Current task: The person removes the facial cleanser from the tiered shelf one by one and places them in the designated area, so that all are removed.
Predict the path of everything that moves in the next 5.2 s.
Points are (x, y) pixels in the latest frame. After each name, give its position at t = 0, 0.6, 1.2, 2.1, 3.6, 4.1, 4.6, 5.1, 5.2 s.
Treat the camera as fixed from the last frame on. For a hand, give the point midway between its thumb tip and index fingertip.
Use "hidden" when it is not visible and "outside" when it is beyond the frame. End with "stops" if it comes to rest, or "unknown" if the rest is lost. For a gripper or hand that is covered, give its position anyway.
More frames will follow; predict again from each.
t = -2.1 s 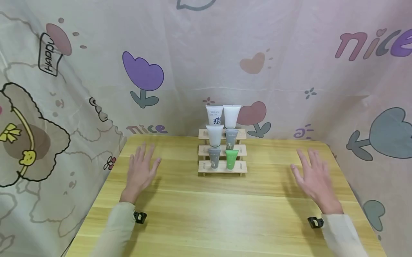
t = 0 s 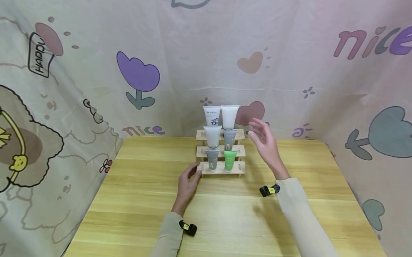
white tube with dark green cap: (229, 120) (229, 120) (228, 119) (233, 119) (261, 136) (259, 145) (260, 149) stops
right hand: (250, 126) (239, 113) (230, 113) (231, 117) (266, 127) (264, 138) (263, 142) (262, 146) (261, 147)

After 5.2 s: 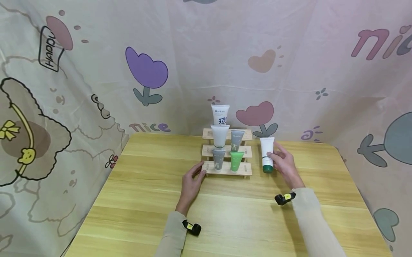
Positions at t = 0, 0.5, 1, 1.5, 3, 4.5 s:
right hand: (269, 148) (264, 150) (265, 151) (268, 153) (259, 126) (223, 108)

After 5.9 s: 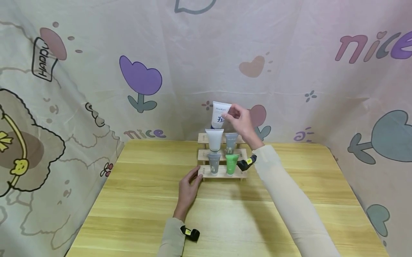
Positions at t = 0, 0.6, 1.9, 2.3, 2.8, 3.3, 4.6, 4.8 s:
white tube with blue band and lettering: (220, 118) (241, 111) (266, 142) (269, 146) (276, 151) (279, 155) (278, 161) (278, 161)
right hand: (220, 112) (244, 101) (269, 130) (272, 136) (278, 143) (281, 148) (280, 152) (280, 153)

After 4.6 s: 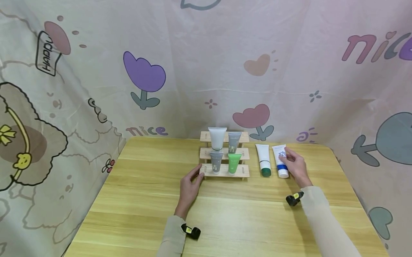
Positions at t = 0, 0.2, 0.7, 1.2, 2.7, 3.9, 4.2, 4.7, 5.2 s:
gray tube with white cap: (234, 143) (234, 143) (234, 143) (234, 143) (234, 143) (234, 143) (233, 144) (238, 140) (251, 137)
right hand: (282, 152) (283, 153) (285, 154) (289, 155) (259, 140) (233, 137) (233, 138) (239, 135) (254, 127)

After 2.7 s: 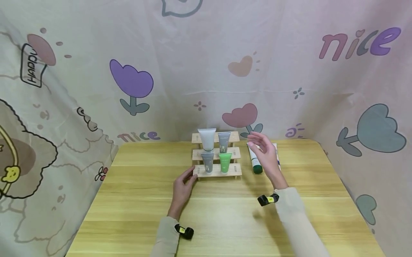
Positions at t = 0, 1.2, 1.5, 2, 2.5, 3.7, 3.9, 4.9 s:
gray tube with white cap: (224, 143) (224, 143) (224, 144) (228, 140) (241, 136) (261, 139) (264, 141) (281, 144)
right hand: (248, 138) (223, 137) (223, 138) (228, 135) (242, 126) (263, 133) (266, 135) (283, 141)

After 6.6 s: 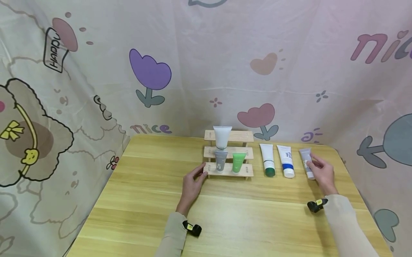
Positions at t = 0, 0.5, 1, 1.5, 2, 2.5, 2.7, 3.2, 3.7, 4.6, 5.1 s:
right hand: (309, 158) (310, 159) (313, 160) (317, 158) (308, 153) (291, 151) (284, 149) (263, 144) (245, 139) (224, 131) (221, 136)

